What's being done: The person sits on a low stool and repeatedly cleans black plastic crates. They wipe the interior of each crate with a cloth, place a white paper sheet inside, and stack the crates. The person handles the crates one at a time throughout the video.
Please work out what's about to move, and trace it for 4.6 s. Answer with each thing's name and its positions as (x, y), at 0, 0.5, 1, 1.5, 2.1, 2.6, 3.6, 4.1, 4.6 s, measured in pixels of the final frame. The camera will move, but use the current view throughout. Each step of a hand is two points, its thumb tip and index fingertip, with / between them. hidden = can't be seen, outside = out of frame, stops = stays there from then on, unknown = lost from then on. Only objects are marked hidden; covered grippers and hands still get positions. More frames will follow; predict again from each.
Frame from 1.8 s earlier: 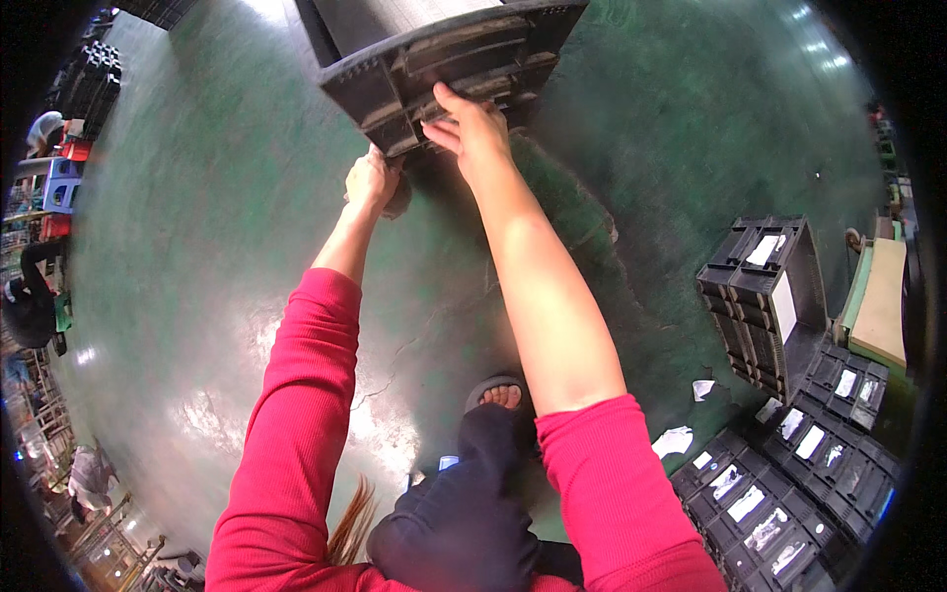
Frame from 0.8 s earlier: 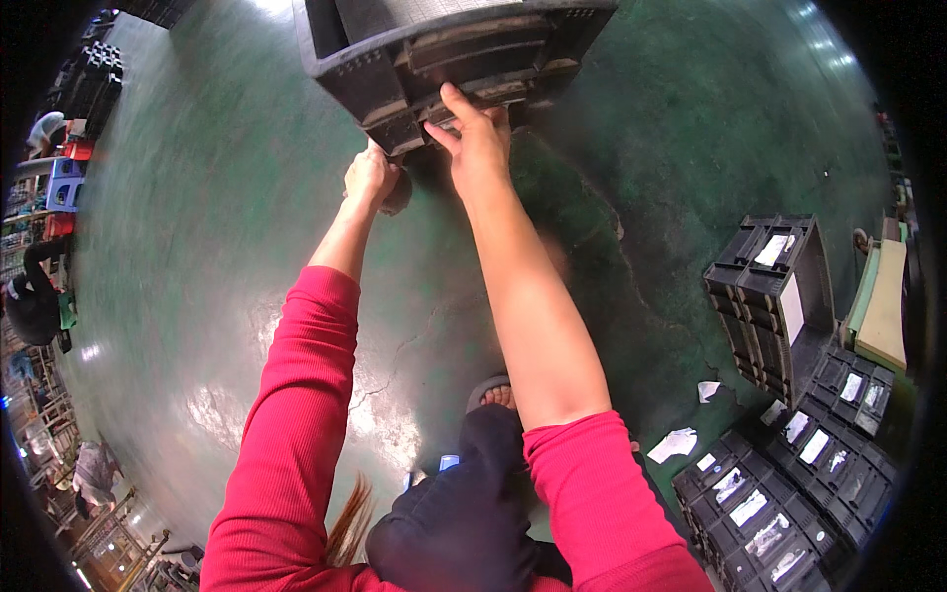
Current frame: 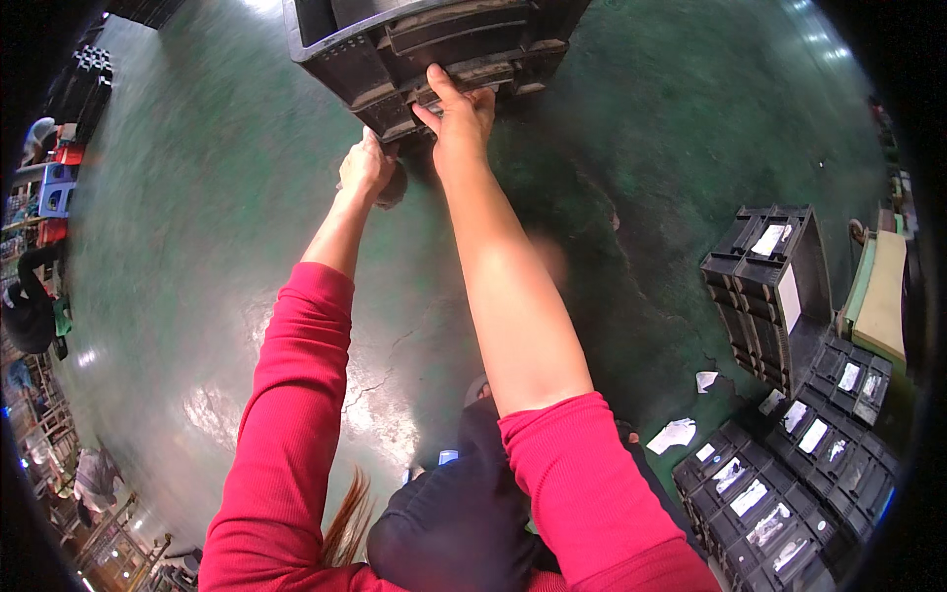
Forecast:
grey-brown cloth: (392, 185) (386, 181) (363, 253) (509, 325) (673, 320) (651, 313) (631, 401) (637, 418) (604, 388)
black plastic crate: (436, 27) (437, 20) outside stops
black plastic crate with green label: (778, 293) (778, 293) (778, 293) (780, 303) (769, 302) (839, 362) (610, 329) (621, 321) (639, 326)
black plastic crate: (728, 303) (728, 303) (728, 303) (728, 303) (732, 253) (755, 305) stops
white paper sheet: (789, 297) (789, 297) (789, 297) (787, 309) (780, 313) (732, 331) (630, 361) (665, 378) (659, 388)
left hand: (393, 148)/(372, 133) (383, 149)/(366, 143) (400, 220)/(399, 225) (558, 304)/(553, 292) (701, 309)/(691, 277) (681, 305)/(678, 264) (677, 400)/(691, 387) (663, 431)/(652, 396) (673, 406)/(655, 347)
right hand: (429, 72)/(462, 92) (454, 112)/(476, 112) (762, 343)/(786, 320) (769, 361)/(777, 348) (732, 314)/(744, 302) (813, 473)/(828, 451) (535, 334)/(539, 322) (492, 487)/(493, 468) (720, 419)/(723, 408)

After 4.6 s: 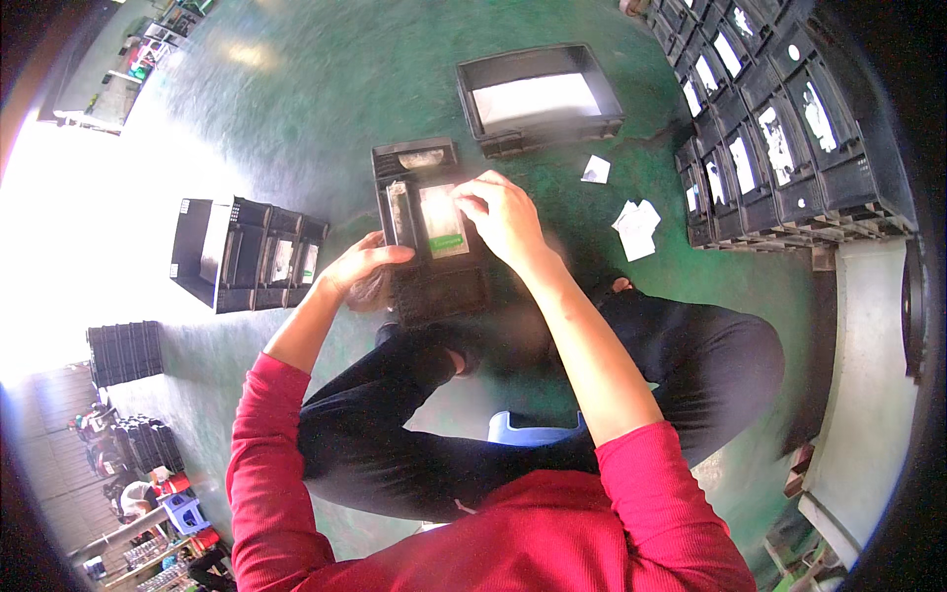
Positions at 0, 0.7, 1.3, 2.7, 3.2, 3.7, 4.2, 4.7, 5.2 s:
grey-brown cloth: (370, 290) (403, 316) (351, 297) (347, 282) (290, 254) (266, 320) (260, 292) (462, 225) (451, 220)
black plastic crate with green label: (429, 234) (503, 252) (516, 264) (490, 242) (513, 261) (508, 218) (498, 226) stops
white paper sheet: (497, 238) (498, 252) (509, 262) (537, 105) stops
left hand: (407, 250)/(409, 237) (445, 288)/(445, 266) (374, 258)/(379, 251) (333, 257)/(345, 254) (250, 232)/(260, 225) (245, 272)/(237, 254) (229, 253)/(197, 187) (415, 229)/(408, 186) (421, 225)/(405, 207)
right hand: (464, 204)/(461, 197) (571, 223)/(585, 211) (516, 231)/(514, 226) (528, 270)/(544, 264) (588, 261)/(562, 269) (548, 217)/(554, 206) (521, 280)/(519, 269) (562, 234)/(560, 226) (483, 242)/(477, 226)

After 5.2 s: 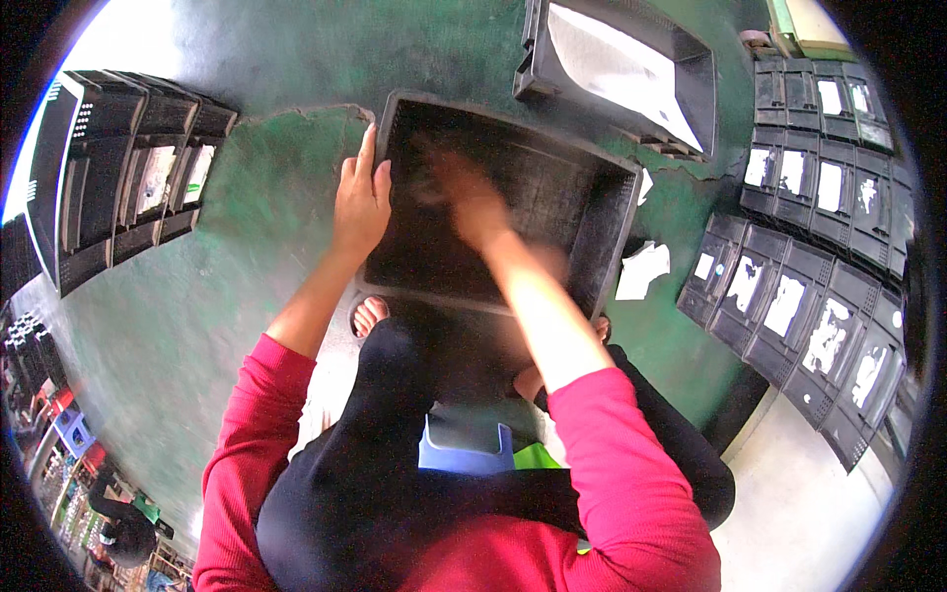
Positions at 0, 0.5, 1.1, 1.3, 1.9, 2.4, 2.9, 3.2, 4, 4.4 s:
grey-brown cloth: (436, 178) (441, 175) (568, 259) (550, 272) (434, 216) (558, 225) (450, 163) (435, 146) (576, 189) (603, 205)
black plastic crate with green label: (503, 207) (516, 227) (515, 228) (511, 229) (508, 222) (514, 223) (517, 219) (515, 227) (522, 227) (524, 231)
left hand: (384, 165)/(368, 128) (405, 194)/(392, 154) (404, 193)/(392, 153) (405, 193)/(394, 153) (403, 193)/(392, 155) (408, 190)/(397, 150) (413, 190)/(400, 149) (414, 188)/(400, 147) (431, 194)/(414, 150) (426, 199)/(410, 157)
right hand: (455, 200)/(454, 175) (432, 185)/(438, 162) (572, 263)/(572, 260) (557, 291)/(557, 287) (436, 230)/(422, 214) (562, 215)/(567, 207) (436, 202)/(434, 179) (487, 167)/(479, 153) (597, 197)/(594, 185) (615, 217)/(617, 210)

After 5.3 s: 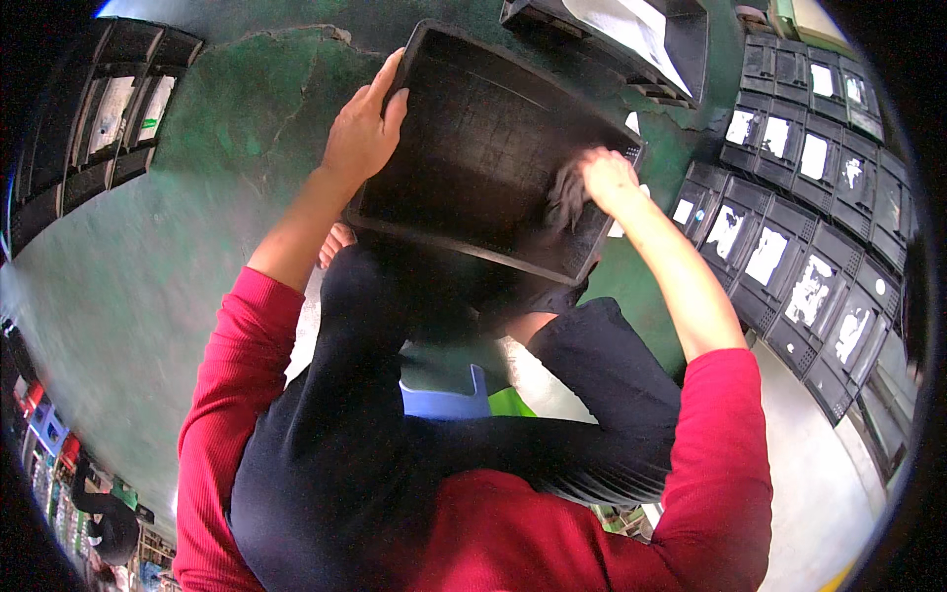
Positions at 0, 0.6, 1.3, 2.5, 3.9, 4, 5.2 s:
grey-brown cloth: (567, 194) (391, 205) (409, 185) (597, 195) (330, 186) (331, 187) (302, 199)
black plastic crate with green label: (496, 155) (510, 156) (503, 149) (492, 149) (496, 184) (495, 184) (492, 148)
white paper sheet: (626, 28) (626, 28) (626, 28) (626, 28) (543, 72) (540, 93) (476, 146)
left hand: (404, 92)/(399, 47) (393, 87)/(400, 56) (389, 84)/(395, 58) (388, 82)/(380, 63) (327, 105)/(372, 112) (322, 105)/(365, 112) (297, 125)/(335, 124)
right hand: (583, 191)/(584, 186) (384, 201)/(388, 199) (397, 184)/(394, 170) (590, 206)/(602, 201) (681, 115)/(658, 81) (678, 118)/(653, 88) (459, 195)/(475, 131)

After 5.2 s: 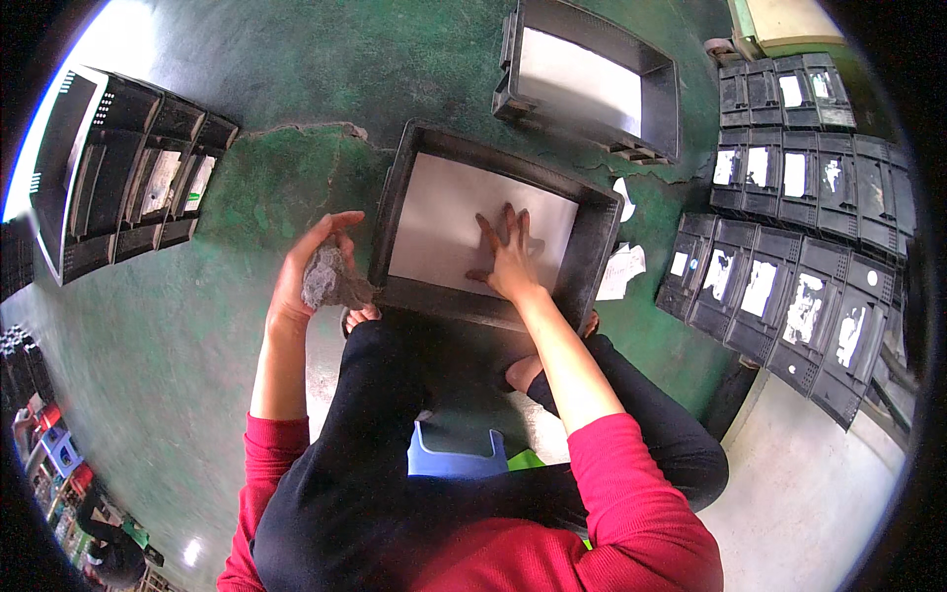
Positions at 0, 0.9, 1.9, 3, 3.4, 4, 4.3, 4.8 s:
grey-brown cloth: (334, 280) (250, 423) (295, 457) (135, 250) (134, 269) (291, 370) (296, 352) (348, 294)
black plastic crate with green label: (496, 229) (294, 30) hidden hidden hidden (35, 176) stops
black plastic crate: (589, 81) (589, 81) (589, 81) (589, 81) (589, 81) (571, 77) (480, 76) (463, 57)
white paper sheet: (481, 229) (279, 40) hidden hidden hidden hidden hidden hidden
white paper sheets: (580, 80) (580, 80) (580, 80) (580, 80) (580, 80) (560, 78) (474, 88) (452, 82)
left hand: (329, 218)/(360, 217) (211, 393)/(224, 369) (264, 434)/(279, 418) (117, 220)/(106, 234) (116, 229)/(100, 236) (288, 323)/(296, 317) (305, 301)/(310, 295) (377, 245)/(355, 175)
right hand: (470, 274)/(480, 215) (491, 160)/(479, 164) unknown

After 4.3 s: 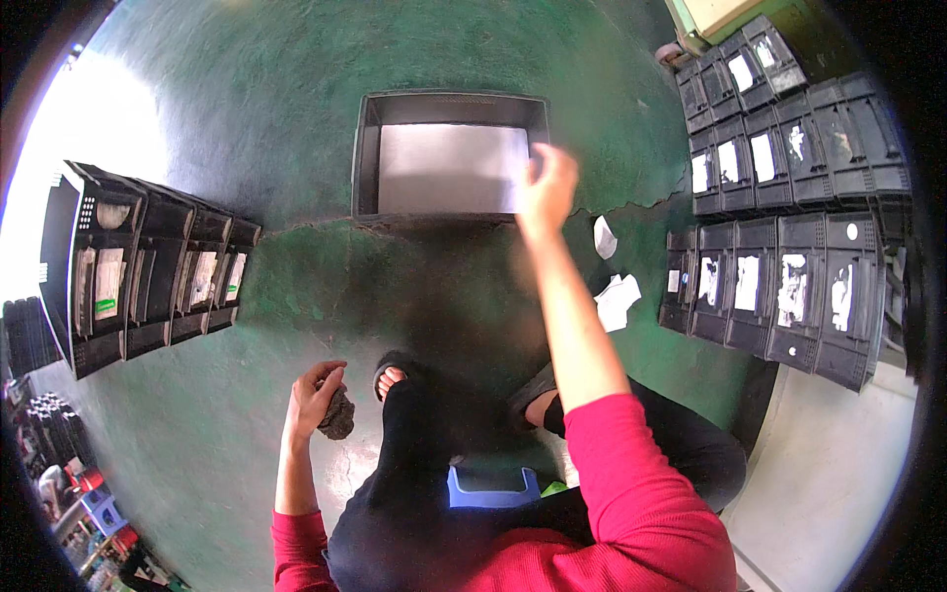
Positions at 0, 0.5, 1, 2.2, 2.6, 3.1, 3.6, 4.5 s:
grey-brown cloth: (336, 413) (370, 361) (433, 323) (375, 381) (372, 394) (329, 413) (319, 416) (283, 437)
black plastic crate: (451, 160) (429, 152) (423, 173) (476, 274) stops
white paper sheets: (451, 169) (428, 170) (440, 184) (462, 277) (774, 151) (844, 287) (863, 328) (863, 328)
left hand: (339, 370)/(343, 366) (387, 321)/(362, 270) (463, 283)/(466, 250) (370, 340)/(358, 309) (368, 346)/(359, 312) (319, 372)/(308, 341) (316, 372)/(306, 343) (284, 409)/(278, 398)
right hand: (525, 162)/(539, 151) (525, 127)/(508, 155) (502, 186)/(541, 162) (494, 247)/(491, 234) (875, 249)/(877, 236) (873, 362)/(879, 341) (696, 369)/(690, 363) (761, 361)/(755, 350)

